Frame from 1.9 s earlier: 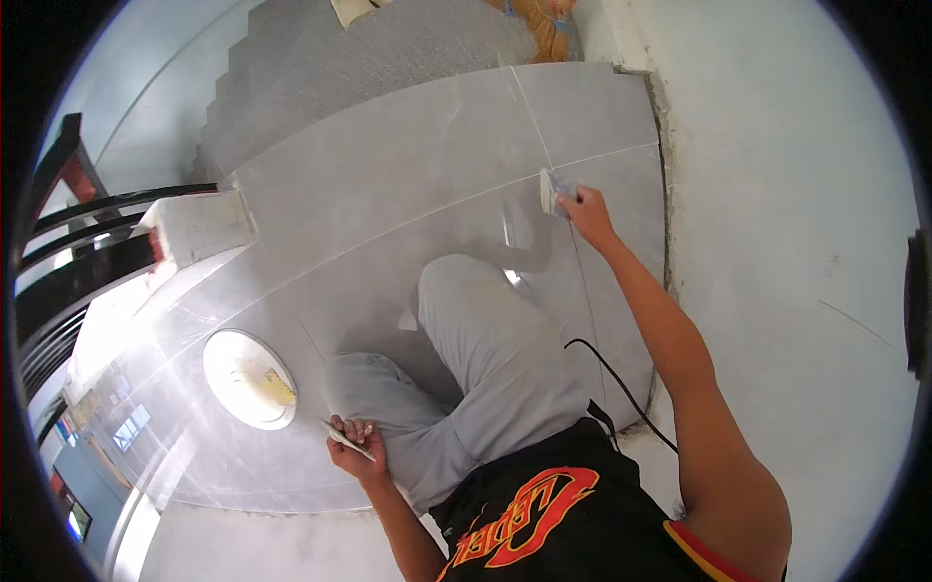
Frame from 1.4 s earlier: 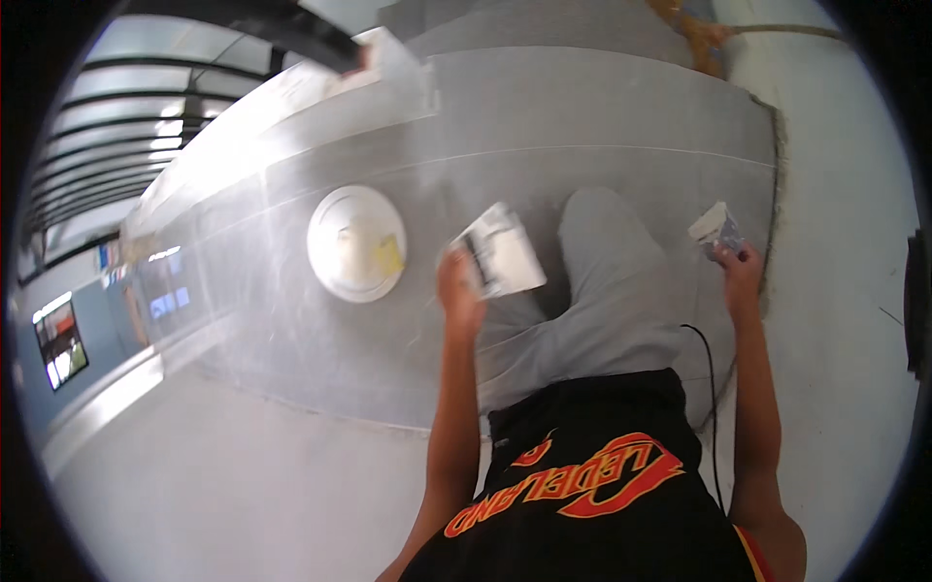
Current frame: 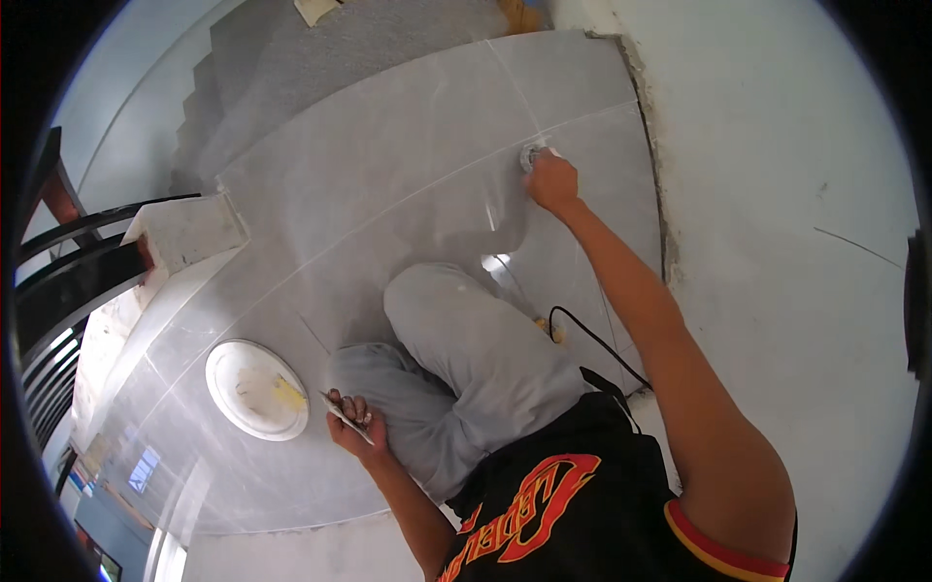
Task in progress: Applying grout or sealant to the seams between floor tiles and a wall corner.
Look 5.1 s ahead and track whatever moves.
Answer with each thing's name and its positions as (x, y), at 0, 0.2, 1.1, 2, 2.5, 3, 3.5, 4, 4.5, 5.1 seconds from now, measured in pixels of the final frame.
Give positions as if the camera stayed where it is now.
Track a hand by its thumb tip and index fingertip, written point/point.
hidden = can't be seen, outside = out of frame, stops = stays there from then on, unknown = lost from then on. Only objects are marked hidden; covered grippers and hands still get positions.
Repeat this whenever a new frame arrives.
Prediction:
wide dark metal grout scraper: (347, 418) (348, 418) (343, 417) (325, 410) (348, 391) (538, 325) (439, 283) (336, 392) (338, 394) (337, 404)
small blue-gray grout scraper: (534, 157) (556, 170) (555, 158) (559, 239) (580, 235) (620, 289) (626, 264) (577, 246) (587, 283) (574, 226)
left hand: (330, 404)/(335, 392) (332, 403)/(337, 392) (331, 403)/(333, 390) (323, 405)/(327, 395) (328, 389)/(338, 379) (512, 315)/(515, 308) (429, 298)/(417, 280) (327, 397)/(333, 389) (331, 400)/(335, 391) (332, 407)/(338, 401)
right hand: (530, 171)/(542, 167) (548, 183)/(558, 178) (572, 168)/(569, 161) (562, 255)/(566, 246) (594, 243)/(588, 236) (644, 300)/(638, 276) (643, 281)/(638, 265) (570, 261)/(575, 258) (588, 300)/(592, 291) (588, 228)/(587, 226)

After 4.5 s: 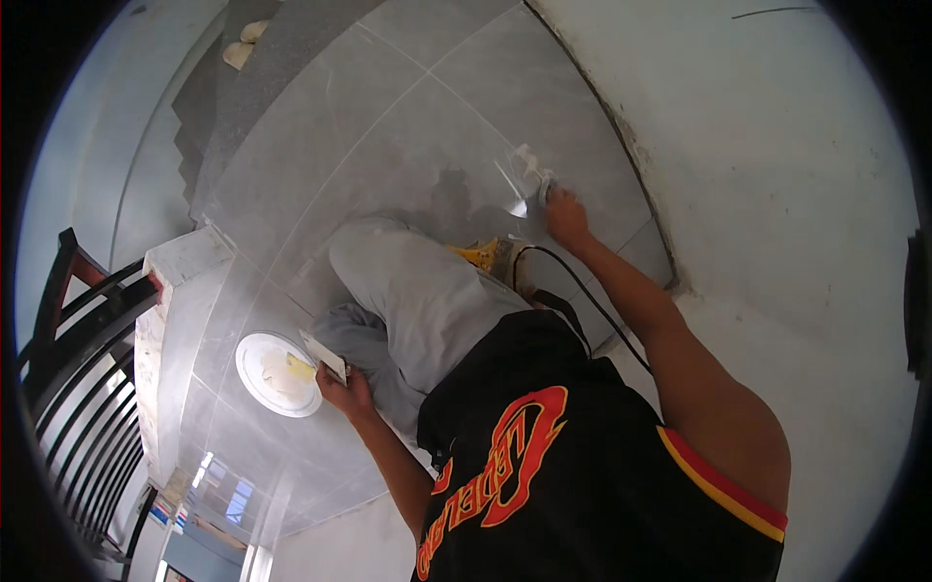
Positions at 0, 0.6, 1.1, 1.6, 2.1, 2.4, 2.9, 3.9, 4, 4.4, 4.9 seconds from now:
wide dark metal grout scraper: (325, 356) (323, 365) (316, 356) (313, 355) (311, 355) (311, 360) (337, 310) (450, 239) (507, 261) (499, 262) (470, 259)
small blue-gray grout scraper: (546, 192) (506, 141) (592, 241) (572, 223) (592, 233) (564, 193) (588, 225) (491, 222) (498, 220) (523, 213) (530, 253)
left hand: (319, 363)/(322, 355) (319, 369)/(323, 362) (313, 360)/(317, 350) (312, 361)/(314, 351) (310, 358)/(312, 350) (311, 362)/(313, 352) (331, 328)/(318, 316) (428, 275)/(414, 264) (476, 291)/(481, 293) (487, 298)/(495, 303) (437, 291)/(444, 293)
right hand: (554, 209)/(555, 199) (521, 137)/(519, 136) (607, 249)/(606, 242) (568, 243)/(571, 237) (606, 249)/(603, 239) (578, 202)/(576, 199) (598, 238)/(597, 229) (516, 209)/(486, 206) (518, 205)/(485, 208) (528, 219)/(500, 219) (552, 252)/(517, 231)

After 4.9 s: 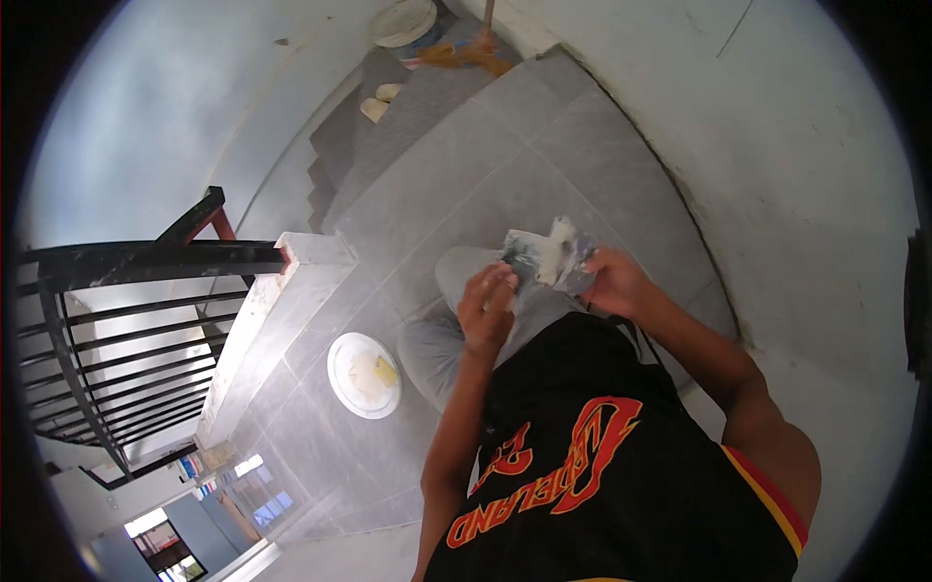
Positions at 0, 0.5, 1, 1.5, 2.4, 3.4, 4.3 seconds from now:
wide dark metal grout scraper: (530, 258) (388, 307) (383, 328) (381, 326) (381, 329) (386, 343) (398, 335)
small blue-gray grout scraper: (574, 258) (678, 306) (672, 313) (682, 316) (703, 292) (711, 283) (680, 322)
left hand: (505, 280)/(508, 278) (381, 313)/(384, 300) (377, 333)/(382, 322) (375, 334)/(382, 324) (375, 339)/(379, 325) (383, 350)/(387, 337) (395, 344)/(400, 332)
right hand: (589, 257)/(565, 241) (682, 310)/(686, 306) (668, 326)/(671, 321) (685, 321)/(685, 313) (705, 308)/(705, 301) (703, 293)/(711, 288) (675, 338)/(681, 326)

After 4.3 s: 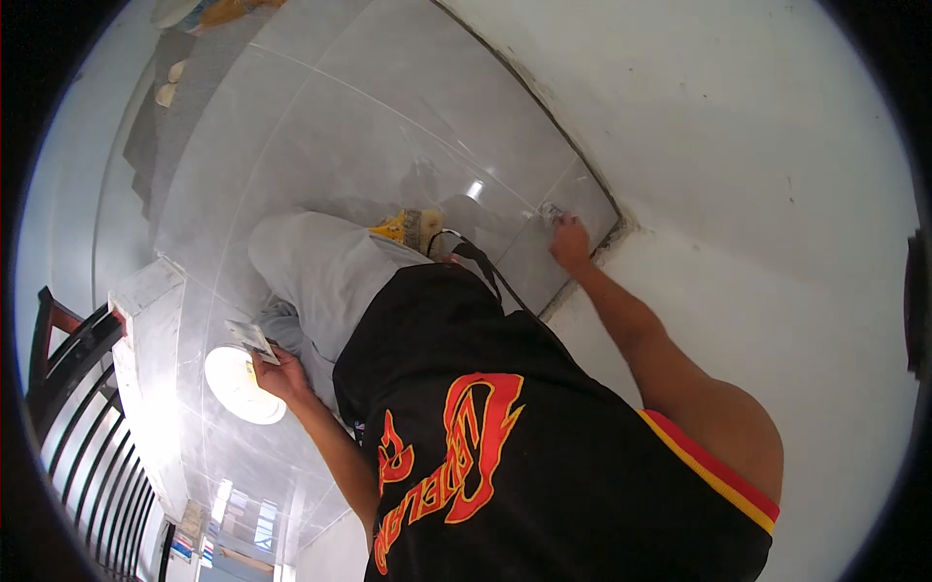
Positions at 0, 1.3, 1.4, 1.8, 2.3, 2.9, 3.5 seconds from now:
small blue-gray grout scraper: (555, 217) (572, 248) (570, 258) (580, 244) (592, 228) (597, 199) (562, 218)
right hand: (553, 235)/(557, 221) (569, 258)/(580, 259) (571, 254)/(582, 257) (531, 204)/(537, 212) (588, 219)/(593, 223) (583, 194)/(589, 202) (572, 226)/(566, 217)

